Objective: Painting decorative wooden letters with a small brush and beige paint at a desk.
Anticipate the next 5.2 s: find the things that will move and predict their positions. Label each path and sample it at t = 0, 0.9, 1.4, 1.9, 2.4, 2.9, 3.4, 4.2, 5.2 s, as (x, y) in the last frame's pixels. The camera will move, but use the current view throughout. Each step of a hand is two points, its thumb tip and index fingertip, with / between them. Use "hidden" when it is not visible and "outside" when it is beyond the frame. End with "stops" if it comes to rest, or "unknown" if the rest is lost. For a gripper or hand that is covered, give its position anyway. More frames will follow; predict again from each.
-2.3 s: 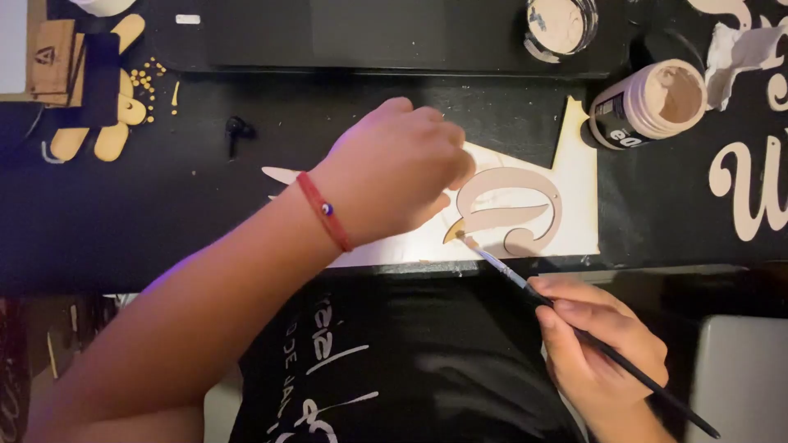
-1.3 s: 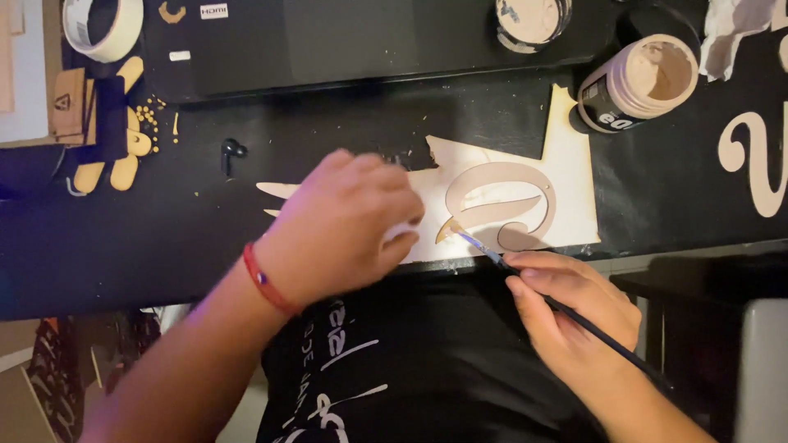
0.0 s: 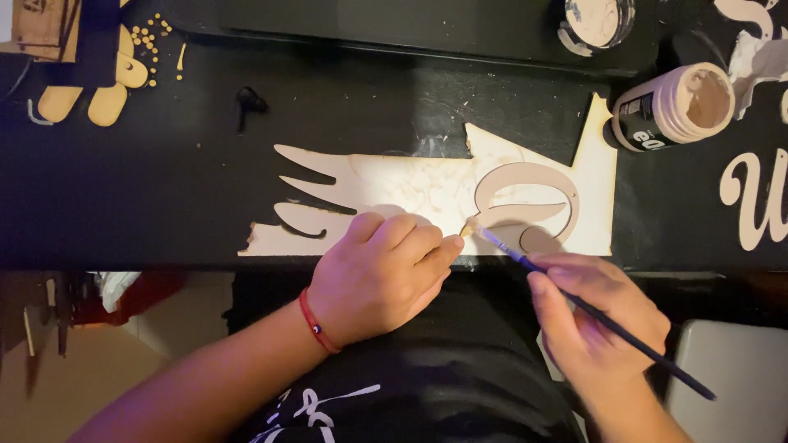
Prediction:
black-handled paintbrush: (592, 311) (594, 326) (593, 329) (579, 331) (576, 345) (602, 349) outside outside (744, 348)
left hand: (449, 266)/(457, 242) (442, 266)/(445, 253) (443, 265)/(444, 252) (432, 267)/(431, 271) (430, 274)/(434, 275) (424, 277)/(435, 278) (432, 287)/(442, 285) (520, 231)/(517, 213) (439, 203)/(467, 157)
right hand: (533, 273)/(546, 279) (537, 287)/(553, 294) (537, 291)/(556, 296) (522, 297)/(538, 303) (514, 310)/(535, 313) (543, 317)/(559, 315) outside outside (734, 366)/(742, 364)

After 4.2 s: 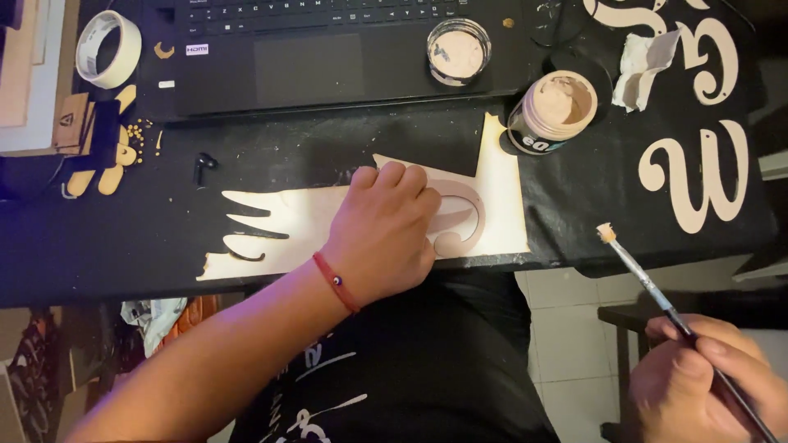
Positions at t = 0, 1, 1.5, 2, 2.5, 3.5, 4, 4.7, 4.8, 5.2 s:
black-handled paintbrush: (685, 332) (634, 323) (617, 324) (616, 344) (614, 344) (631, 324) (633, 313) (657, 285) (663, 277) (748, 155)
wooden script letter P: (448, 218) (448, 218) (434, 219) (433, 229) (422, 245) (431, 232) (440, 226) (460, 231) (460, 229) (407, 223)
left hand: (422, 238)/(416, 222) (344, 221)/(367, 181) (366, 184)/(398, 186) (366, 208)/(391, 210) (361, 275)/(379, 261) (376, 268)/(405, 278) (380, 236)/(414, 223) (428, 232)/(456, 228) (428, 229)/(458, 224) (402, 274)/(411, 253)
right hand: (692, 351)/(709, 346) (626, 343)/(635, 340) (609, 341)/(618, 340) (600, 347)/(610, 347) (598, 356)/(613, 357) (616, 327)/(627, 324) (618, 316)/(627, 311) (638, 316)/(652, 309) unknown

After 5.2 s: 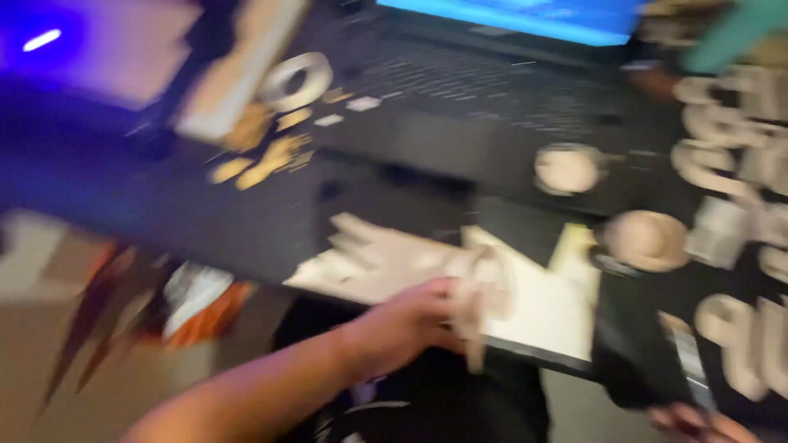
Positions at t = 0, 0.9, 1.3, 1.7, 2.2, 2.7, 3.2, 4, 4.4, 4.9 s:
black-handled paintbrush: outside outside outside outside outside outside outside outside (749, 358) outside
wooden script letter P: (481, 295) (694, 115) (702, 100) (767, 92) outside outside (766, 96) (736, 92) stops
wooden script letter N: (761, 92) (761, 92) (734, 67) outside outside outside outside (732, 331) (572, 302) (475, 294)
left hand: (467, 339)/(478, 322) (668, 118)/(709, 125) (707, 93)/(730, 94) (785, 79)/(781, 95) outside/(777, 76) outside/(782, 74) outside/(766, 60) (538, 193)/(503, 204) (542, 335)/(536, 327) (464, 257)/(434, 278)

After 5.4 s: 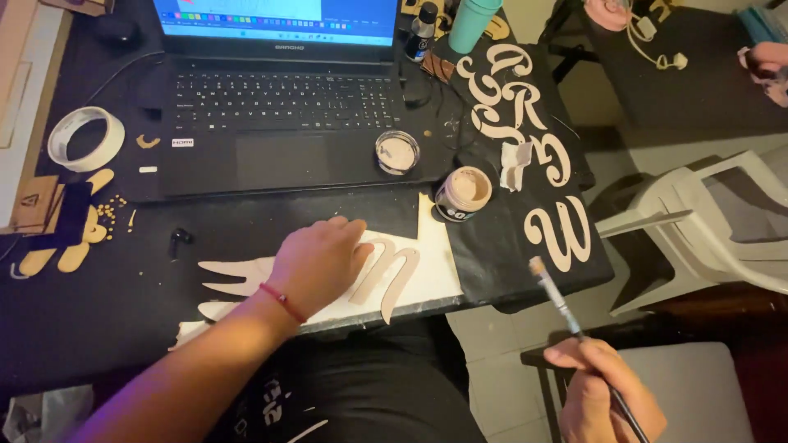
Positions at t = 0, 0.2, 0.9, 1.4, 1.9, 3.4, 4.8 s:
black-handled paintbrush: (593, 361) (569, 365) (634, 283) (592, 237) (587, 221) (573, 161) (460, 111)
wooden script letter W: (559, 233) (559, 233) (559, 233) (566, 220) (558, 197) (562, 227) (562, 227)
crumpled paper tissue: (515, 165) (515, 165) (515, 165) (515, 165) (515, 165) (515, 165) (429, 131)
left hand: (368, 248)/(350, 253) (353, 287)/(354, 271) (354, 319)/(361, 303) (356, 322)/(359, 301) (353, 314)/(357, 296) (352, 310)/(353, 295) (352, 306)/(352, 294)
right hand: (590, 379)/(584, 347) (560, 364)/(552, 346) (580, 289)/(611, 287) (554, 238)/(583, 235) (551, 225)/(580, 219) (543, 171)/(569, 161) (446, 112)/(463, 101)

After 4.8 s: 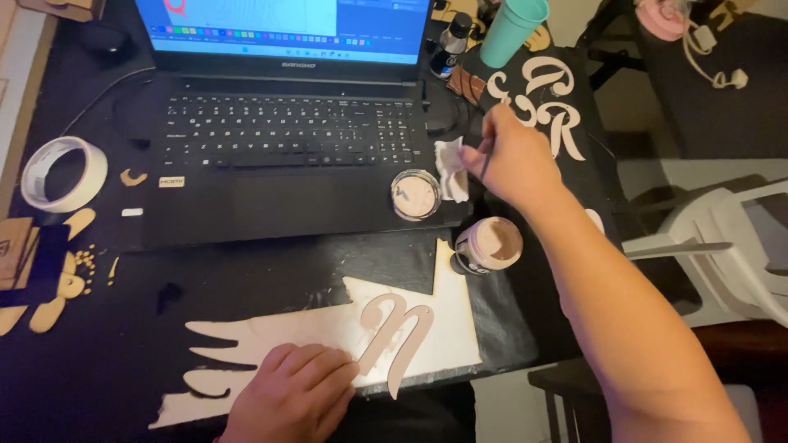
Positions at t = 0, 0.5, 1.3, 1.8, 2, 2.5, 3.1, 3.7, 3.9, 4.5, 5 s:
black-handled paintbrush: (490, 150) (555, 173) (564, 199) (594, 238) (644, 227) (627, 208) (567, 248) (633, 180) (588, 142) (598, 151) (589, 153)
wooden script letter G: hidden (592, 245) (592, 245) (592, 245) (592, 245) (602, 221) (597, 230) stops
wooden script letter S: hidden (524, 157) (540, 201) (556, 230) (555, 229) (555, 229) (547, 232) (552, 248) stops
wooden script letter R: (561, 129) (561, 129) (561, 129) (561, 129) (561, 129) (561, 129) (561, 129) (561, 129) (561, 129) (554, 133) (557, 153)
right hand: (474, 150)/(495, 139) (538, 171)/(548, 160) (559, 188)/(560, 208) (592, 245)/(590, 246) (615, 230)/(636, 223) (610, 206)/(623, 206) (562, 259)/(560, 255) (598, 186)/(620, 184) (564, 150)/(586, 144) (572, 158)/(588, 152) (588, 169)/(581, 158)

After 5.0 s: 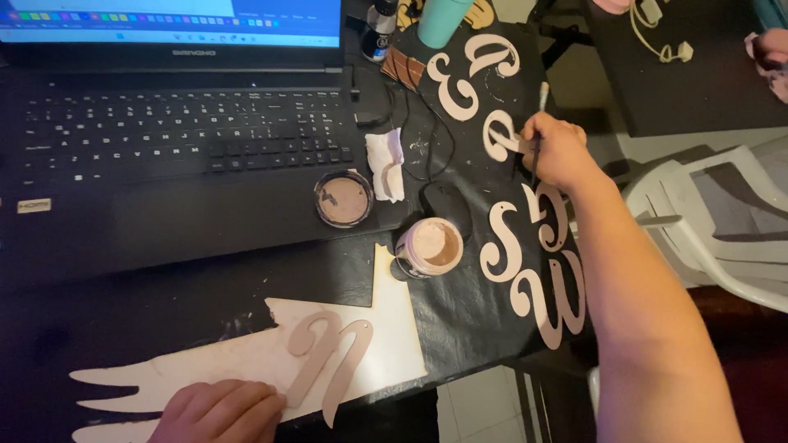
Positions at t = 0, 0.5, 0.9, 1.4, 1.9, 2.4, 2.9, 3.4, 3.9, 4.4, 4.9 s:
black-handled paintbrush: (537, 138) (521, 164) (470, 102) (543, 136) (527, 158) (540, 153) (651, 161) (499, 425) (486, 403) (522, 426) outside
wooden script letter N: (329, 359) (329, 359) (329, 359) (329, 359) (329, 359) (329, 359) (329, 359) (329, 359) (329, 359) (318, 375) outside
wooden script letter R: (506, 138) (487, 179) stops
wooden script letter E: (453, 87) (453, 87) (442, 80) (496, 137) (497, 134) (503, 147) (507, 155) stops
left hand: (276, 411)/(279, 397) (277, 408)/(279, 396) (270, 418)/(280, 402) (279, 409)/(277, 399) (278, 410)/(278, 399) (282, 411)/(278, 397) (282, 420)/(281, 402) (276, 433)/(266, 410) (298, 438)/(278, 416) (305, 441)/outside outside
right hand: (537, 155)/(530, 143) (522, 185)/(514, 169) (451, 112)/(466, 96) (536, 145)/(531, 141) (524, 163)/(518, 159) (542, 168)/(533, 160) (658, 180)/(634, 153) (468, 418)/(475, 398) (463, 390)/(468, 393) (506, 417)/(507, 416) outside

